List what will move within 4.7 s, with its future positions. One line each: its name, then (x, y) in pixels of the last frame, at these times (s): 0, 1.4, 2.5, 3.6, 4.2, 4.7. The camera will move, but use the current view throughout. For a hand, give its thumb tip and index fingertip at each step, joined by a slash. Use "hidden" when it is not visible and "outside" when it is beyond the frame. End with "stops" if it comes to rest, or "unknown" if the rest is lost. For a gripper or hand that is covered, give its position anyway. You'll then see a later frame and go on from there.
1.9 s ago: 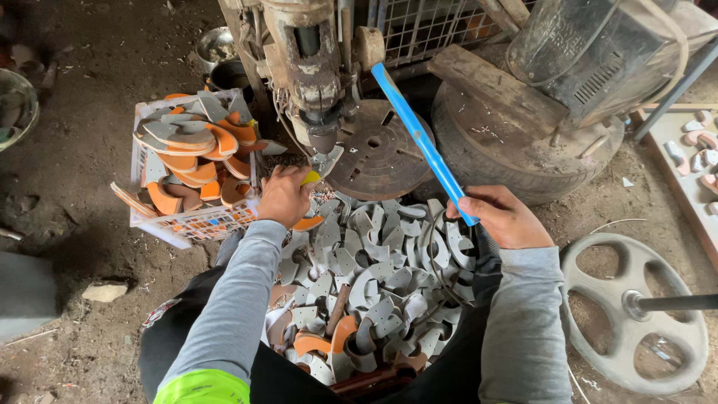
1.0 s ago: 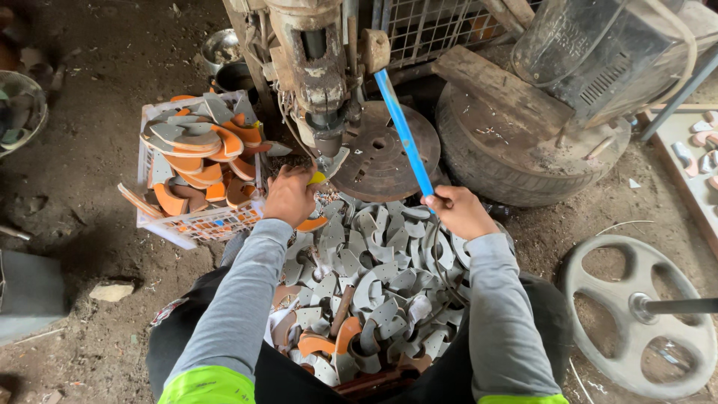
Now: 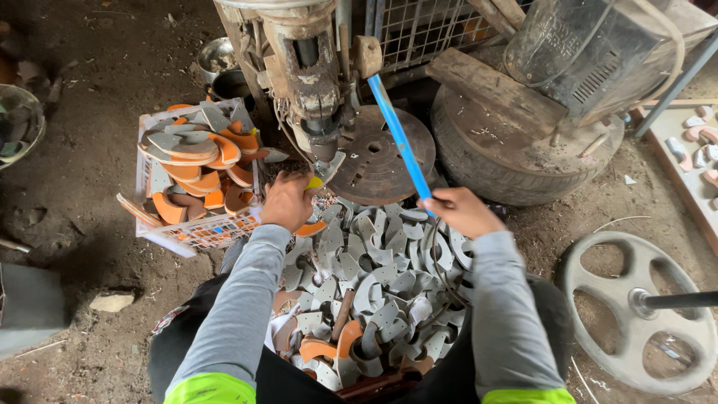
blue drill press lever: (399, 139) (409, 148) (412, 148) (398, 141) (428, 145) (431, 145)
yellow and gray curved piece: (323, 175) (311, 187) (312, 187) (310, 187) (318, 196) (324, 196)
left hand: (311, 194)/(312, 174) (301, 208)/(301, 191) (300, 208)/(301, 190) (299, 208)/(301, 189) (303, 212)/(309, 200) (316, 193)/(322, 192)
right hand: (423, 203)/(418, 204) (441, 205)/(432, 214) (439, 207)/(431, 213) (418, 195)/(413, 202) (470, 191)/(457, 211) (477, 189)/(462, 211)

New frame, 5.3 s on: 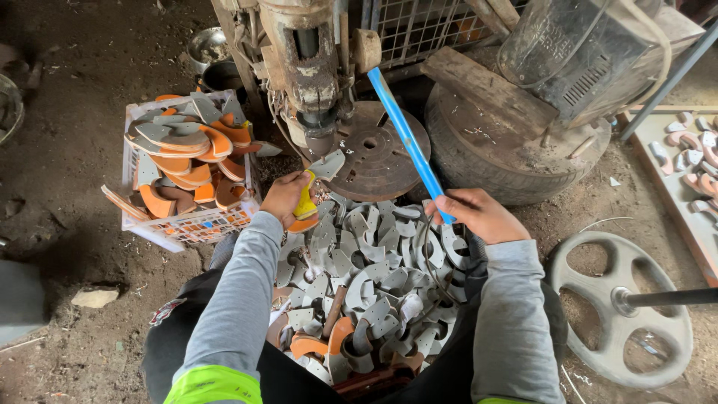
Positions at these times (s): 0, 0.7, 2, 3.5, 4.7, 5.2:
blue drill press lever: (409, 143) (401, 141) (419, 146) (409, 144) (436, 143) (435, 136)
yellow and gray curved piece: (314, 182) (313, 180) (311, 175) (303, 190) (291, 218) hidden
left hand: (308, 175)/(314, 173) (308, 174)/(313, 177) (305, 168)/(310, 171) (295, 185)/(300, 190) (282, 212)/(278, 213) (99, 392)/(80, 378)
right hand: (441, 201)/(431, 211) (428, 198)/(422, 211) (455, 203)/(450, 223) (434, 199)/(432, 214) (478, 188)/(460, 206) (481, 184)/(468, 202)

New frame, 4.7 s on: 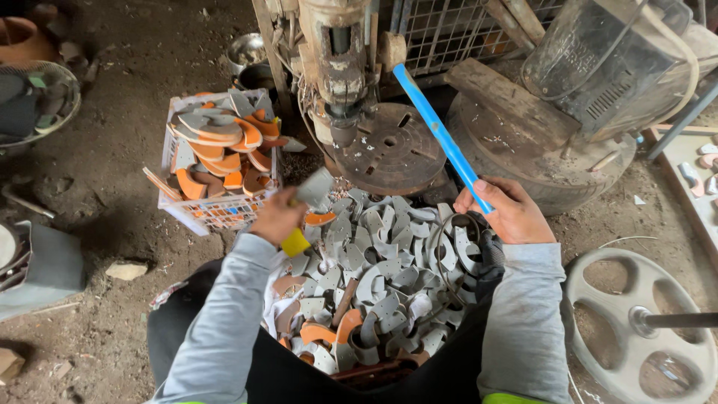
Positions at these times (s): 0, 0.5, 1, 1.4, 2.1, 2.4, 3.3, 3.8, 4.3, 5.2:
blue drill press lever: (443, 138) (443, 131) (442, 135) (453, 135) (450, 139) (448, 139) (434, 147) (420, 142) stops
orange and gray curved piece: (323, 217) (323, 217) (323, 217) (311, 222) (331, 225) (350, 186) (345, 171) stops
left hand: (295, 199)/(292, 200) (117, 343)/(102, 329) (278, 213)/(283, 205) (325, 224)/(324, 213) (320, 230)/(311, 232) (341, 207)/(341, 186) (332, 191)/(332, 172) stops
right hand: (482, 183)/(464, 200) (485, 178)/(471, 196) (488, 181)/(472, 201) (500, 182)/(484, 208) (484, 178)/(472, 199) (486, 184)/(468, 198) (463, 196)/(452, 212) (442, 198)/(437, 206) stops

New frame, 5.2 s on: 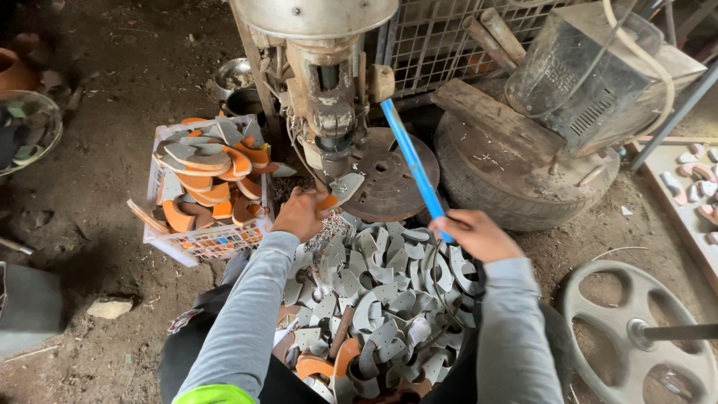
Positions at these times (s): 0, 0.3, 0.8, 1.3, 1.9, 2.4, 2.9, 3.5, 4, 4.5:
blue drill press lever: (415, 168) (438, 165) (425, 169) (427, 170) (422, 169) (417, 167) (415, 166) (433, 168) (412, 163) (410, 161)
orange and gray curved piece: (339, 194) (333, 191) (330, 188) (331, 189) (331, 188) (331, 189) (330, 188) (320, 201) stops
left hand: (325, 215)/(325, 194) (323, 211)/(322, 191) (321, 209)/(320, 188) (320, 210)/(320, 188) (319, 209)/(320, 188) (319, 209)/(320, 187) (318, 210)/(319, 188) (308, 223)/(308, 203) stops
right hand: (438, 221)/(433, 223) (470, 212)/(463, 229) (455, 223)/(450, 236) (455, 223)/(454, 239) (443, 221)/(436, 229) (439, 219)/(433, 223) (434, 221)/(432, 225) (467, 212)/(455, 221) (432, 218)/(429, 222) (431, 219)/(427, 218)

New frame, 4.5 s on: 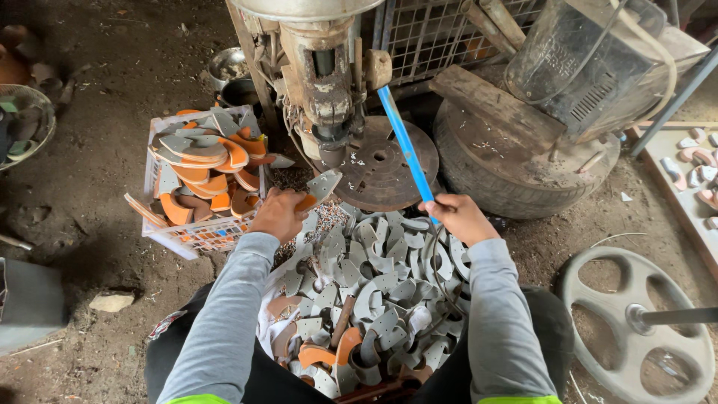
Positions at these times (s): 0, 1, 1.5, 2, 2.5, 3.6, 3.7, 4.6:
blue drill press lever: (407, 151) (406, 154) (439, 155) (442, 152) (424, 159) stops
orange and gray curved piece: (316, 192) (317, 195) (337, 226) (325, 192) (325, 189) (319, 188) (320, 185) (311, 188)
left hand: (305, 216)/(305, 196) (305, 217)/(304, 194) (316, 247)/(322, 236) (314, 189)/(323, 195) (314, 186)/(322, 191) (307, 183)/(316, 190) (306, 182)/(315, 189) (301, 183)/(311, 191)
right hand: (430, 210)/(426, 209) (427, 206)/(429, 210) (484, 199)/(470, 214) (488, 197)/(473, 215) (453, 212)/(441, 221) (472, 202)/(462, 220) (472, 206)/(464, 224) (471, 206)/(457, 218)

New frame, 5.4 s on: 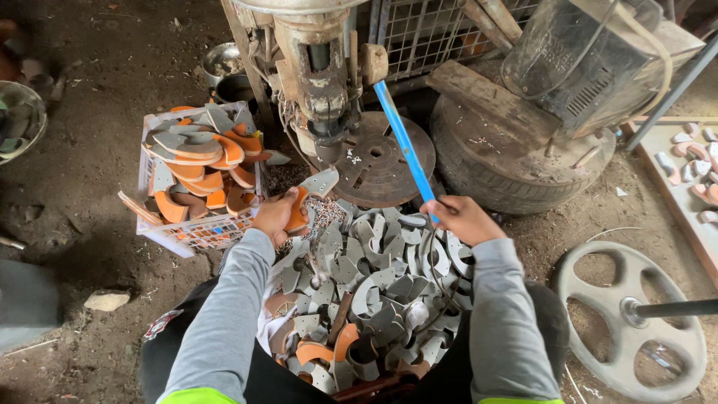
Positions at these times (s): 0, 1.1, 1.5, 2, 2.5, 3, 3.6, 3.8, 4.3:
blue drill press lever: (405, 148) (434, 148) (433, 149) (435, 145) (441, 142) (441, 145) (442, 145) (439, 145) (435, 145)
orange and gray curved piece: (307, 193) (321, 223) (332, 233) (86, 389) hidden hidden hidden hidden hidden
orange and gray curved piece: (344, 343) (344, 343) (344, 343) (344, 343) (344, 343) (356, 332) (396, 317) (366, 227) (335, 179)
left hand: (295, 191)/(303, 198) (316, 207)/(299, 222) (347, 232)/(308, 249) (78, 348)/(57, 364) (68, 389)/(58, 403) (364, 360)/(367, 360) (388, 323)/(368, 329) (356, 251)/(354, 234) (325, 200)/(323, 184)
right hand: (431, 205)/(427, 215) (479, 195)/(466, 211) (478, 193)/(465, 210) (479, 189)/(466, 205) (484, 186)/(469, 201) (488, 190)/(473, 210) (488, 190)/(473, 209) (486, 191)/(470, 209) (482, 190)/(466, 210)

